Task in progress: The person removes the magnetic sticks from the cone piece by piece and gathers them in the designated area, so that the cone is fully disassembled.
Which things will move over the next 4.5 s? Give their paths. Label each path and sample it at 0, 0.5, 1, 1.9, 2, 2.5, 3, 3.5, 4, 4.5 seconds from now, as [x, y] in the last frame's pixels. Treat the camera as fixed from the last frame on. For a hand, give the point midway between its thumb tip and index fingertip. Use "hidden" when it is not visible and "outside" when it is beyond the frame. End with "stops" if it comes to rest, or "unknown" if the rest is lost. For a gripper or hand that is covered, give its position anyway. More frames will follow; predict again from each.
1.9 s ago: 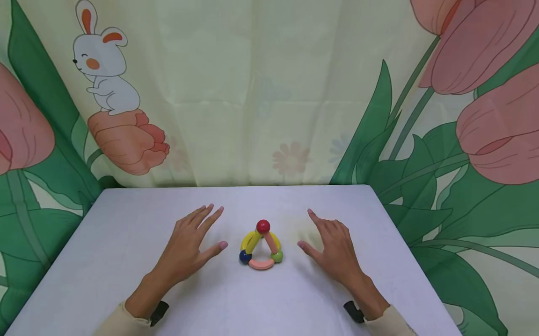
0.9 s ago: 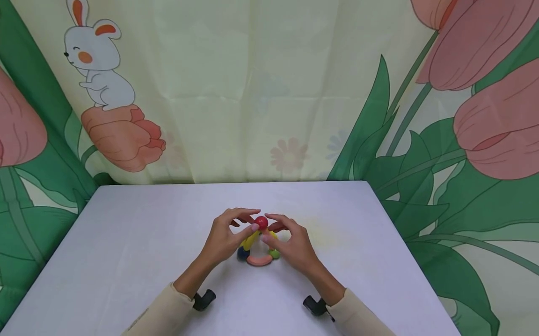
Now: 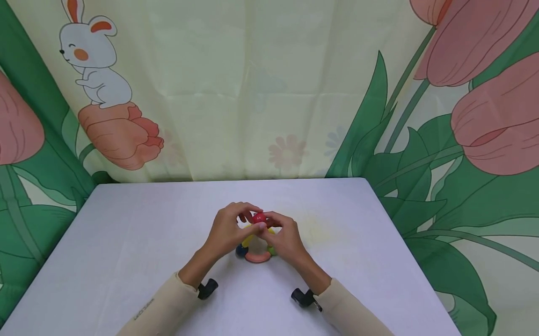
red magnetic ball: [259, 219] [257, 218] [251, 212] [204, 205] [198, 204] [177, 201] [164, 202] [165, 204] stops
left hand: [266, 220] [265, 218] [256, 212] [205, 206] [199, 205] [178, 201] [165, 201] stops

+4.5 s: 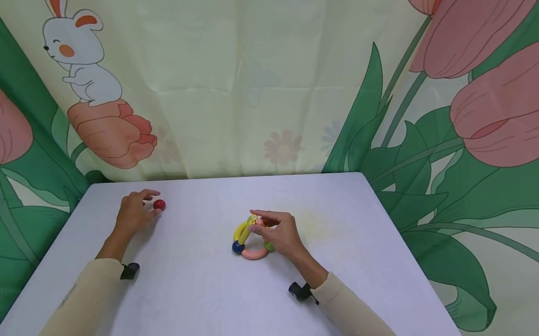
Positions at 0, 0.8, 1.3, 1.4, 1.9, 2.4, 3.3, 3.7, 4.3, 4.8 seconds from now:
straight yellow magnetic stick: [245, 234] [245, 234] [245, 234] [245, 234] [245, 234] [245, 234] [242, 229] [236, 232] [221, 238] [215, 247]
left hand: [161, 202] [158, 209] [157, 206] [158, 207] [179, 207] [242, 229] [248, 224] [238, 225] [213, 237] [203, 249]

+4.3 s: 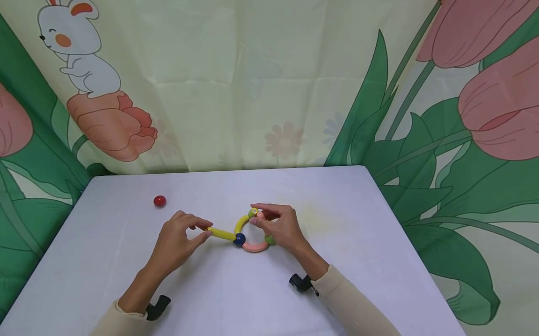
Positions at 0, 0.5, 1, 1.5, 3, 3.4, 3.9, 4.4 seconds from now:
straight yellow magnetic stick: [221, 233] [215, 241] [217, 243] [218, 243] [218, 243] [218, 243] [218, 243] hidden
straight yellow magnetic stick: [255, 212] [255, 212] [255, 212] [255, 212] [254, 227] [255, 231] stops
straight pink magnetic stick: [261, 216] [261, 216] [261, 216] [261, 216] [270, 224] [270, 224] [272, 224] [284, 227]
left hand: [214, 231] [204, 243] [207, 244] [243, 218] [254, 239] [257, 246] [247, 241] [243, 243]
right hand: [253, 214] [253, 214] [253, 214] [253, 214] [263, 217] [263, 218] [266, 218] [287, 221]

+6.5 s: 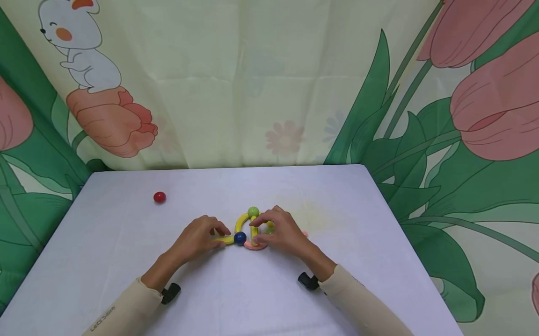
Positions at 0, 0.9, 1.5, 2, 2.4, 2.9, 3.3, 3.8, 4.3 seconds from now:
straight yellow magnetic stick: [220, 241] [221, 242] [206, 241] [168, 240] [142, 243] [130, 245] [129, 246] [129, 247] hidden
left hand: [228, 243] [225, 245] [212, 243] [172, 244] [146, 246] [135, 247] [133, 248] [137, 246] [163, 238]
right hand: [253, 234] [241, 240] [242, 239] [242, 239] [242, 239] [242, 239] [242, 239] [242, 239] [242, 233]

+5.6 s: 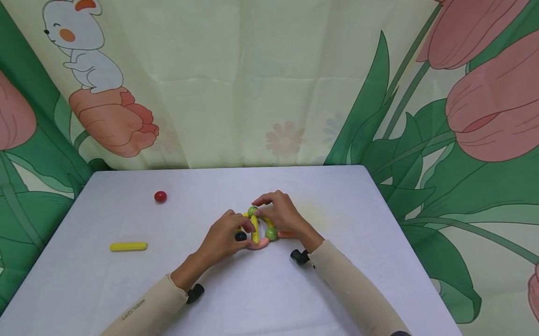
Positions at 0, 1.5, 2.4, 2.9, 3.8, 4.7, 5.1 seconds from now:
straight yellow magnetic stick: [255, 230] [238, 220] [233, 221] [204, 223] [140, 251] [127, 256] [128, 253]
left hand: [257, 241] [234, 230] [225, 229] [194, 228] [126, 255] [114, 259] [113, 257]

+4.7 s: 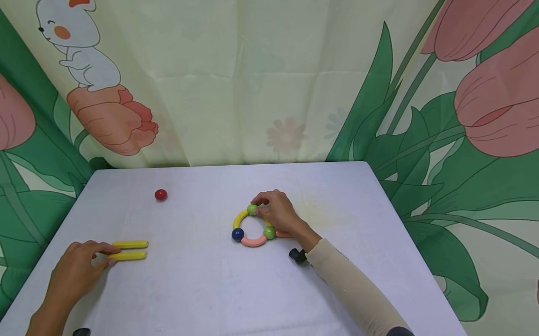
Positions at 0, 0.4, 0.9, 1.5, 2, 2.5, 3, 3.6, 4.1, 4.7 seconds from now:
straight pink magnetic stick: [284, 234] [284, 234] [284, 234] [284, 234] [284, 234] [289, 233] [290, 234] [291, 231] [306, 227] [333, 227]
left hand: [115, 258] [114, 257] [118, 253] [195, 232] [254, 232] [272, 235] stops
right hand: [255, 210] [255, 210] [256, 209] [267, 212] [282, 225] [292, 236] [295, 236] [297, 233] [313, 228] [340, 229]

